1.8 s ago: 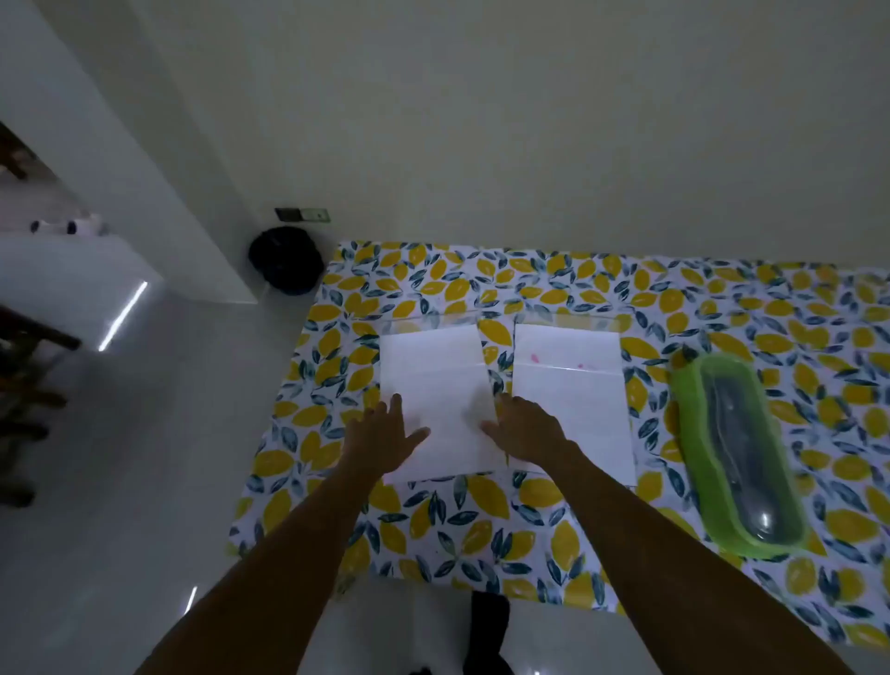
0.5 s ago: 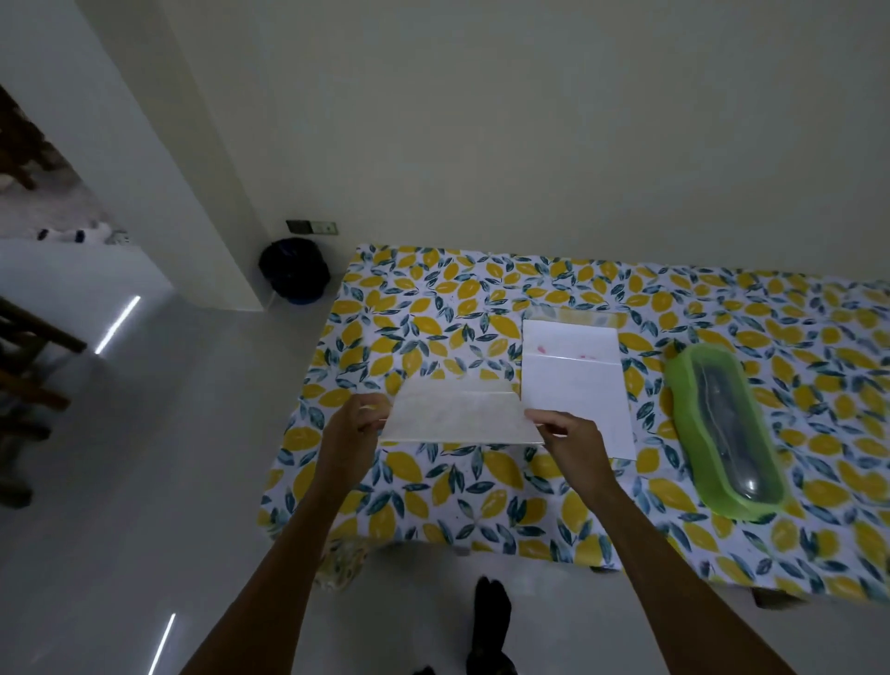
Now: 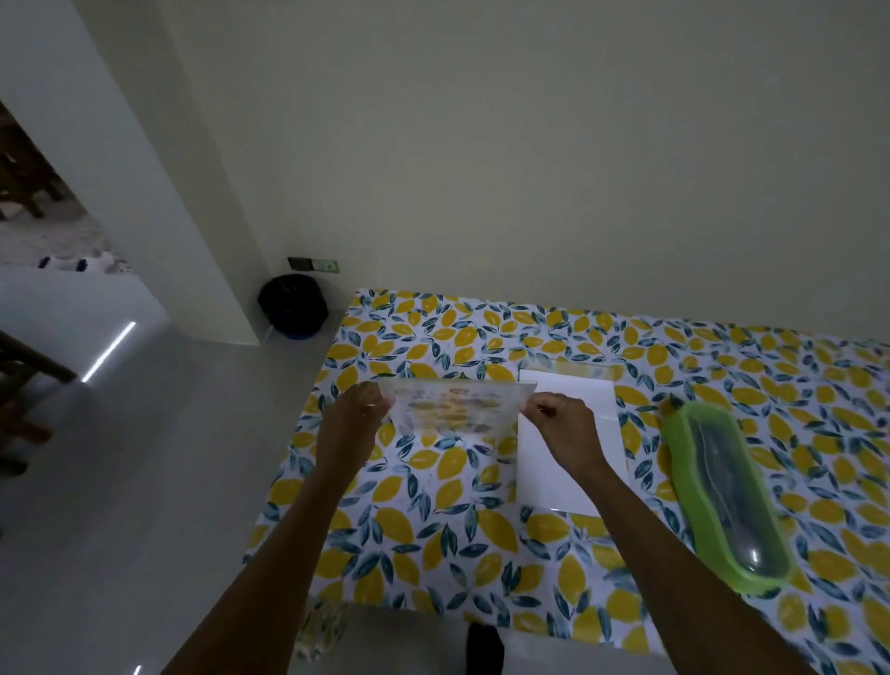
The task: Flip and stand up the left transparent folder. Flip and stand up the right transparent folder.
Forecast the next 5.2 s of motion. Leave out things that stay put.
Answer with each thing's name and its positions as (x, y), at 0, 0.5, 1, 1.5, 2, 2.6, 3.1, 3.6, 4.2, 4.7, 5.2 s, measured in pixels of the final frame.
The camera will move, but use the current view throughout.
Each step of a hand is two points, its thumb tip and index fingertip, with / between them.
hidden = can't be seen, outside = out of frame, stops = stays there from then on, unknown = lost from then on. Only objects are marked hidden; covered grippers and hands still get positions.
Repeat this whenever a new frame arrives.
Thai food menu in clear stand: (455, 405) (456, 366) (456, 362) (452, 369) stops
Chinese food menu in clear stand: (570, 441) (570, 441) (570, 441) (570, 441) (570, 441) (570, 441) (570, 441) (584, 454) (627, 505) (621, 424) (599, 393)
left hand: (388, 396)/(389, 403) (400, 342)/(396, 346) (400, 340)/(400, 346) (403, 357)/(374, 358) (483, 425)/(447, 409) (550, 442)/(513, 431) (557, 463)/(525, 458) (521, 477)/(529, 467) (561, 524)/(567, 507) (565, 408)/(562, 414) (558, 378)/(550, 375)
right hand: (525, 407)/(525, 415) (509, 363)/(514, 367) (507, 363)/(511, 374) (507, 390)/(531, 380) (567, 460)/(597, 439) (614, 477)/(633, 460) (618, 488)/(626, 479) (668, 511)/(651, 494) (720, 552)/(714, 531) (705, 424)/(701, 434) (661, 412)/(664, 415)

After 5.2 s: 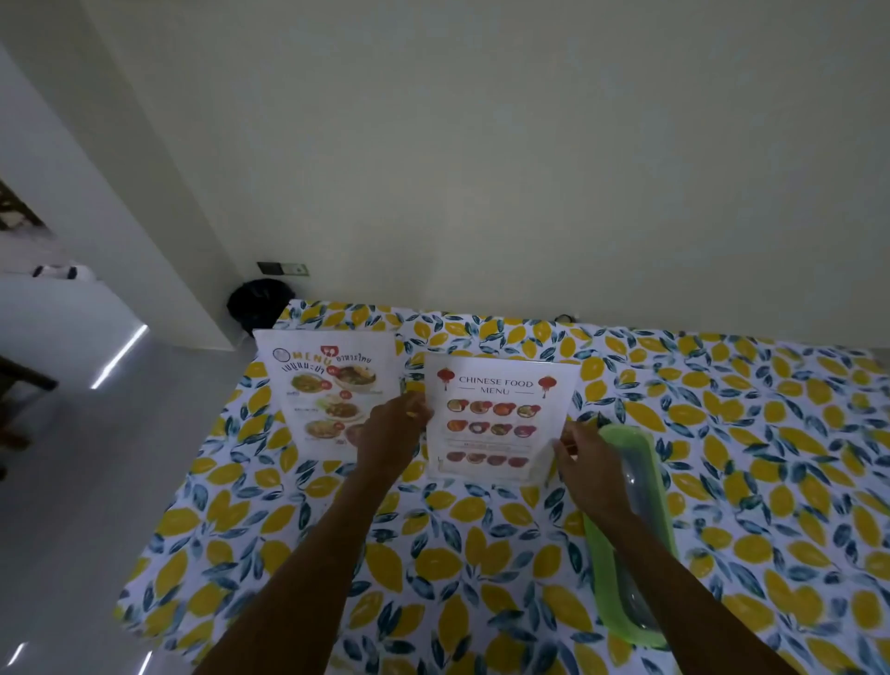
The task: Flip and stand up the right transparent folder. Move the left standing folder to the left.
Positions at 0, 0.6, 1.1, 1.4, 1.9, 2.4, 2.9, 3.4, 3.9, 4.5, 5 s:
Thai food menu in clear stand: (334, 394) (334, 394) (334, 394) (334, 394) (334, 394) (334, 394) (334, 394) (336, 384) (310, 289) (316, 262) (312, 259)
left hand: (431, 408)/(428, 403) (433, 427)/(426, 424) (429, 437)/(414, 414) (389, 467)/(373, 441) (254, 523)/(242, 476) (235, 505)/(227, 470) (281, 448)/(258, 431) (287, 419)/(273, 418) (259, 306)/(253, 310) (272, 286)/(267, 284) (271, 280)/(266, 281)
right hand: (557, 441)/(561, 444) (552, 445)/(556, 451) (560, 447)/(567, 436) (533, 492)/(545, 482) (378, 516)/(400, 493) (355, 496)/(378, 473) (384, 445)/(406, 424) (387, 423)/(410, 415) (355, 326)/(375, 325) (353, 293)/(368, 293) (349, 288)/(363, 291)

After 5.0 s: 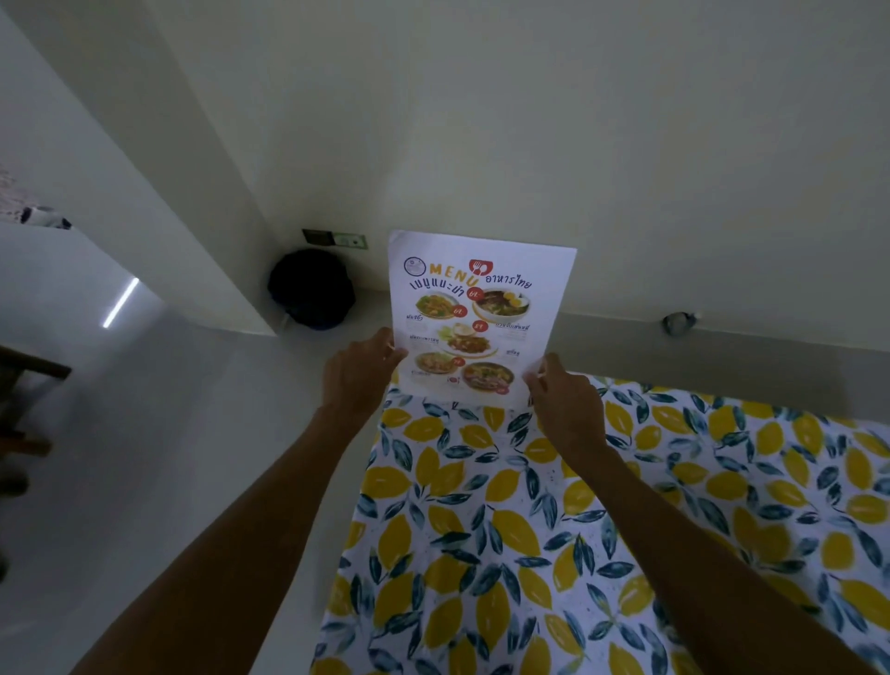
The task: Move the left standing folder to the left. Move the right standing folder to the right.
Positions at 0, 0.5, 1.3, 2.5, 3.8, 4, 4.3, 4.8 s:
left hand: (401, 348)/(389, 344) (408, 358)/(379, 341) (486, 540)/(430, 452) outside outside outside outside outside
right hand: (531, 370)/(547, 370) (528, 386)/(549, 374) (537, 539)/(582, 459) outside outside outside outside outside

